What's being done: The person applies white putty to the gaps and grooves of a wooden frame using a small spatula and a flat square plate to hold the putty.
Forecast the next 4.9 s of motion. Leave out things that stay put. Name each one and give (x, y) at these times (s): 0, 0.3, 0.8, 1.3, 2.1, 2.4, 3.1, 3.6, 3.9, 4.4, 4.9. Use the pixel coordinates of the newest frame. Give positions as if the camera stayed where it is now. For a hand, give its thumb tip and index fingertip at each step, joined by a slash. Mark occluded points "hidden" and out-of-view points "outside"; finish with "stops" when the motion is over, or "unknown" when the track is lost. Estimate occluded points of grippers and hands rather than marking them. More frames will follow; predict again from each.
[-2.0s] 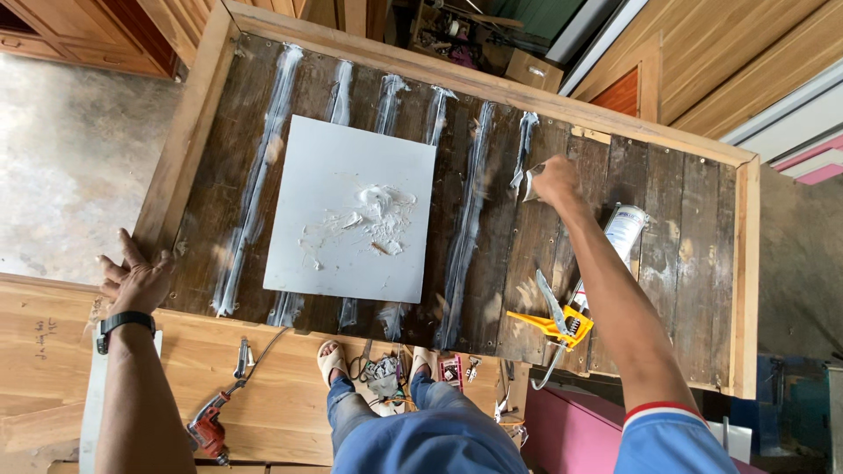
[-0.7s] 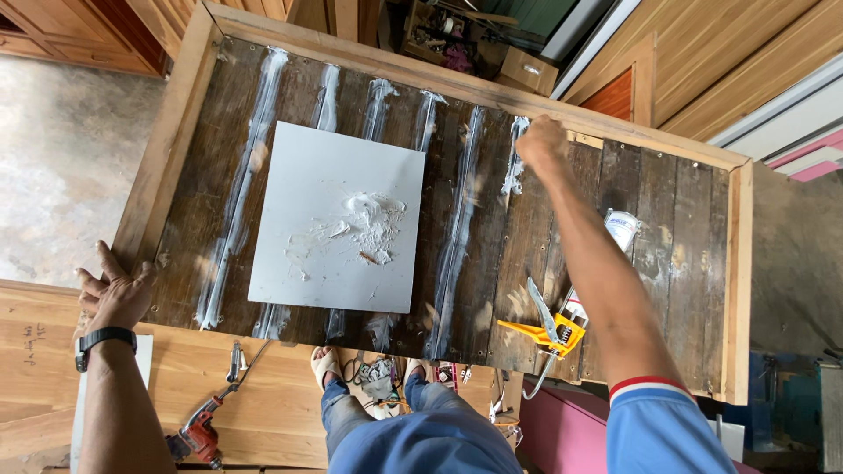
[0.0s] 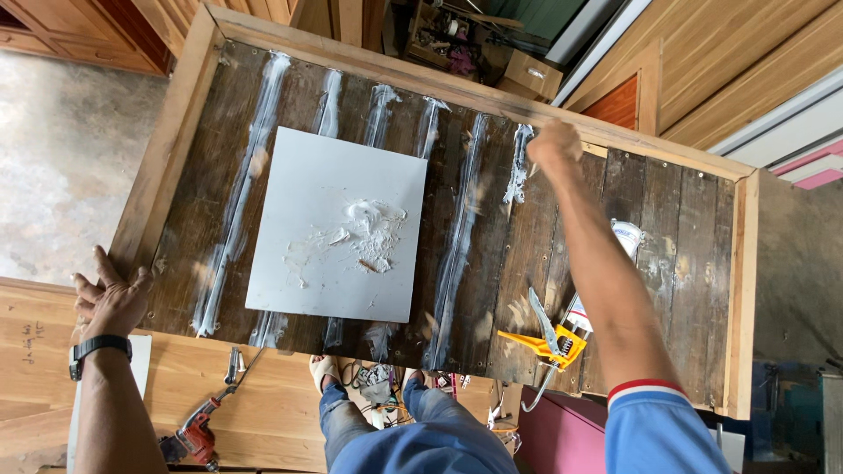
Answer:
small putty spatula: (532, 154) (511, 162) (535, 120) (528, 122) (521, 172) (521, 191) (517, 209) (522, 204) (520, 196) hidden hidden
right hand: (548, 156)/(544, 154) (530, 167)/(521, 156) (544, 113)/(544, 118) (536, 113)/(530, 115) (529, 171)/(517, 170) (528, 187)/(516, 186) (514, 202)/(523, 211) (535, 198)/(531, 202) (529, 189)/(529, 195) (506, 181)/(505, 182) (499, 196)/(499, 203)

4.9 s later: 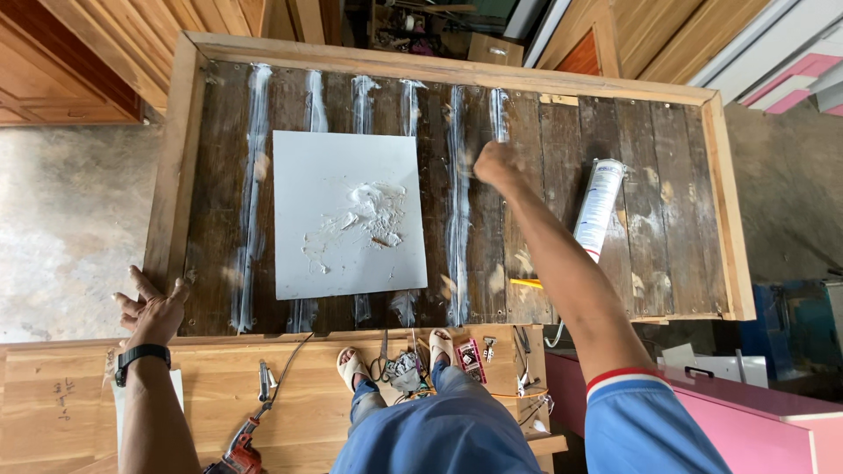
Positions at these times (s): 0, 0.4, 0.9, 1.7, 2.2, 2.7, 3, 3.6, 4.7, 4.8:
small putty spatula: hidden hidden (507, 182) (492, 146) (482, 124) (390, 182) (378, 182) (399, 209) (509, 209) (509, 212)
left hand: (184, 280)/(130, 266) (183, 278)/(132, 266) (181, 278)/(132, 266) (181, 277)/(130, 266) (186, 274)/(128, 267) (189, 275)/(133, 266) (201, 277)/(132, 269) (296, 285)/(294, 283) (157, 254)/(143, 239) (156, 253)/(143, 236)
right hand: (486, 163)/(487, 170) (507, 185)/(515, 160) (518, 182)/(517, 166) (501, 175)/(499, 178) (493, 127)/(494, 128) (399, 179)/(385, 183) (385, 177)/(380, 184) (398, 211)/(392, 199) (521, 208)/(512, 196) (526, 212)/(510, 201)

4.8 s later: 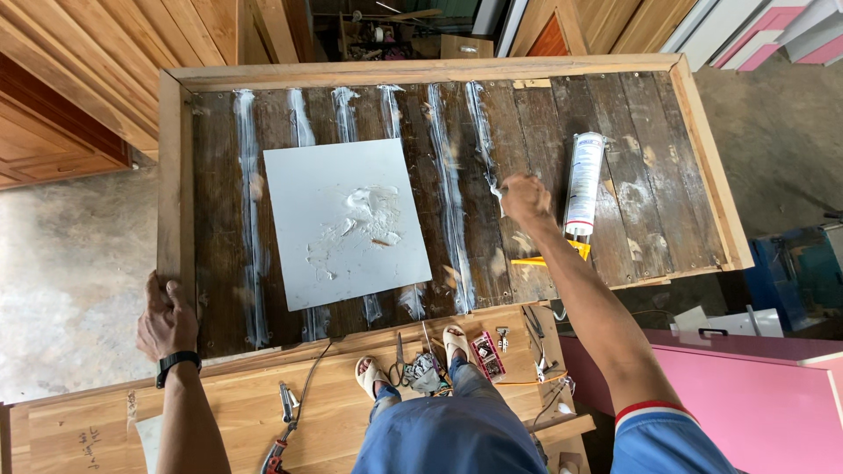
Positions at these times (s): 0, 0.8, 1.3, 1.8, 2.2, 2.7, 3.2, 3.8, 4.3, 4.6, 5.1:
small putty spatula: (501, 198) (504, 230) (492, 172) (494, 196) (496, 213) (509, 196) (493, 181) (483, 219) (502, 251) (507, 183) (489, 183)
right hand: (516, 196)/(500, 188) (519, 239)/(513, 247) (493, 172)/(490, 168) (498, 193)/(492, 193) (508, 212)/(497, 210) (518, 194)/(514, 186) (502, 181)/(499, 179) (493, 211)/(486, 225) (512, 262)/(514, 265) (517, 182)/(501, 175) (507, 179)/(486, 186)

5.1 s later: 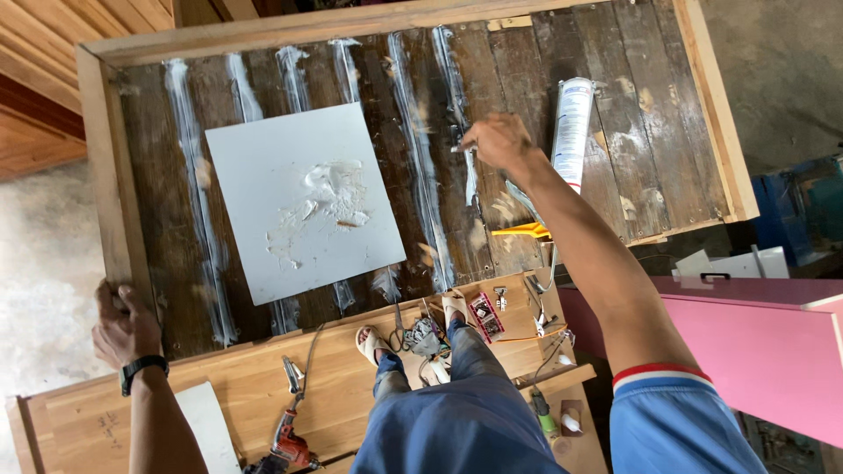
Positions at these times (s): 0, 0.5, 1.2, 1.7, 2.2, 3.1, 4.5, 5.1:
small putty spatula: (465, 146) (476, 188) (500, 138) (458, 85) (458, 107) (473, 160) (342, 172) (366, 202)
left hand: (119, 290)/(109, 278) (116, 289)/(104, 275) (119, 294)/(108, 284) (117, 289)/(118, 293) (116, 292)/(118, 299) (118, 293)/(114, 288) (145, 289)/(123, 288) (145, 288)/(126, 285)
right hand: (485, 140)/(462, 150) (499, 180)/(476, 183) (511, 135)/(501, 126) (468, 87)/(457, 84) (469, 101)/(458, 105) (486, 152)/(470, 160) (354, 165)/(338, 177) (370, 208)/(352, 204)

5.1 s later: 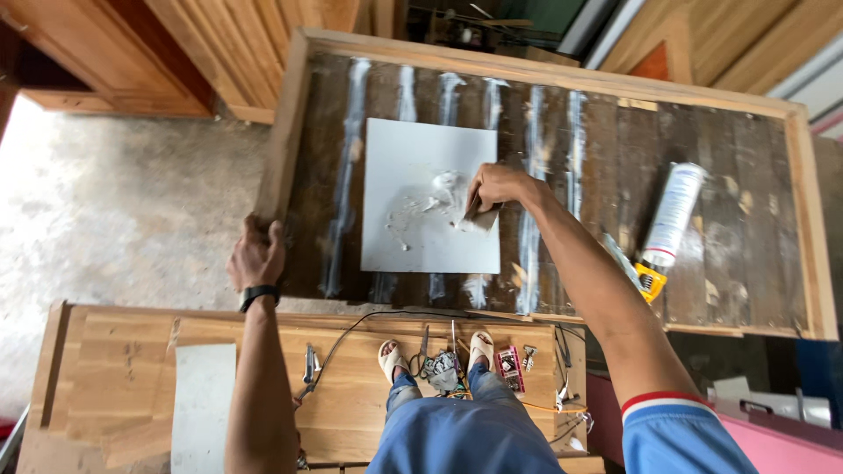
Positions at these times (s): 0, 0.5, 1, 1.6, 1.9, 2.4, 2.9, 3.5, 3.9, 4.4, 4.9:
small putty spatula: (479, 212) (593, 201) (578, 210) (579, 195) (595, 159) (577, 142) (582, 180) (578, 218) (573, 240) (577, 263) (570, 233)
left hand: (277, 226)/(259, 220) (272, 225)/(254, 222) (262, 221)/(249, 232) (261, 220)/(247, 232) (264, 219)/(244, 230) (263, 224)/(243, 235) (262, 225)/(244, 234) (262, 223)/(246, 230) (264, 225)/(250, 229) stops
right hand: (482, 218)/(466, 211) (604, 201)/(600, 193) (601, 217)/(578, 212) (602, 202)/(582, 193) (606, 160)/(595, 154) (585, 141)/(575, 141) (593, 177)/(574, 178) (601, 219)/(570, 213) (600, 246)/(570, 238) (592, 267)/(572, 260) (583, 237)/(566, 229)

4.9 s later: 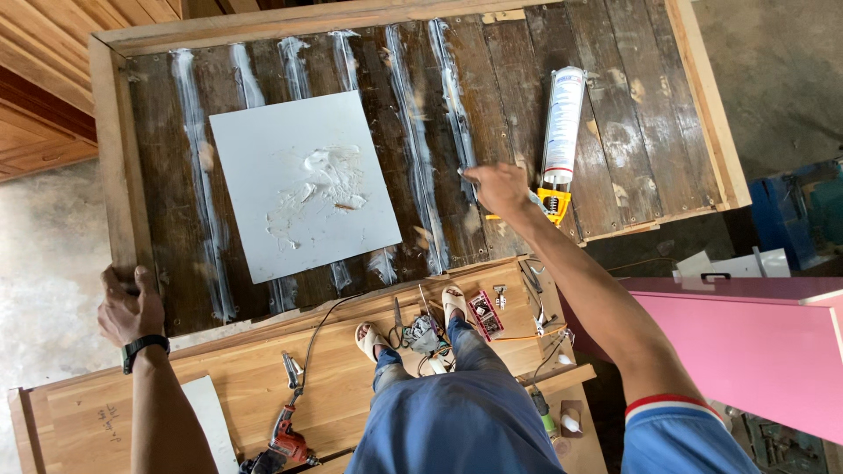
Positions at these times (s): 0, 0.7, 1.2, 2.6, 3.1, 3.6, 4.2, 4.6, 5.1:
small putty spatula: (469, 178) (483, 119) (451, 116) (460, 117) (465, 67) (447, 69) (458, 90) (462, 114) (466, 136)
left hand: (138, 271)/(122, 270) (137, 270)/(126, 278) (141, 269)/(125, 272) (144, 270)/(128, 275) (142, 270)/(126, 277) (139, 273)/(125, 287) stops
right hand: (482, 178)/(464, 174) (490, 121)/(483, 107) (458, 128)/(462, 126) (477, 111)/(468, 117) (473, 64)/(460, 55) (457, 66)/(444, 68) (462, 84)/(450, 89) (470, 108)/(456, 111) (476, 132)/(458, 132)

